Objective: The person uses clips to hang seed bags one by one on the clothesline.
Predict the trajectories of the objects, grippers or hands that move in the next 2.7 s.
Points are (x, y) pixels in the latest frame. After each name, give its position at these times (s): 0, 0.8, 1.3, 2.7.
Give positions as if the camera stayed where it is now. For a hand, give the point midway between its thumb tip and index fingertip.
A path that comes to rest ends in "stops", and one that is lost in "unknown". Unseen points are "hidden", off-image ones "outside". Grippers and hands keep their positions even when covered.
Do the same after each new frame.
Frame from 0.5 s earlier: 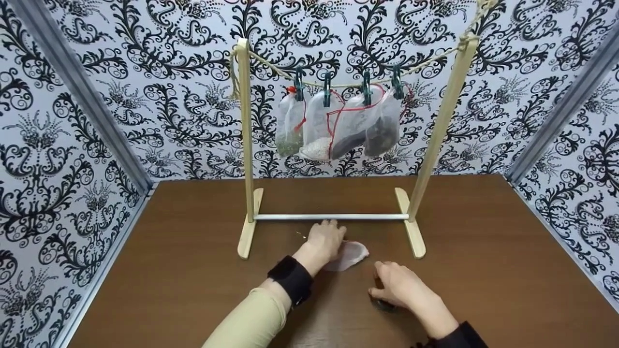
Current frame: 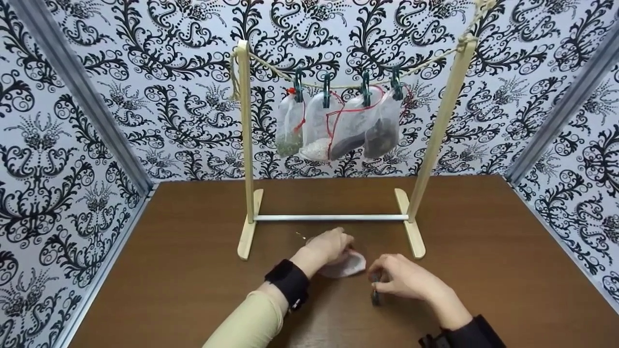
white mesh bag with reddish seeds: (343, 264) (401, 181) (417, 126) (401, 122)
dark green clip: (375, 293) (423, 170) (450, 106) (423, 72)
left hand: (350, 254) (398, 166) (419, 100) (407, 88)
right hand: (373, 282) (434, 172) (469, 110) (433, 75)

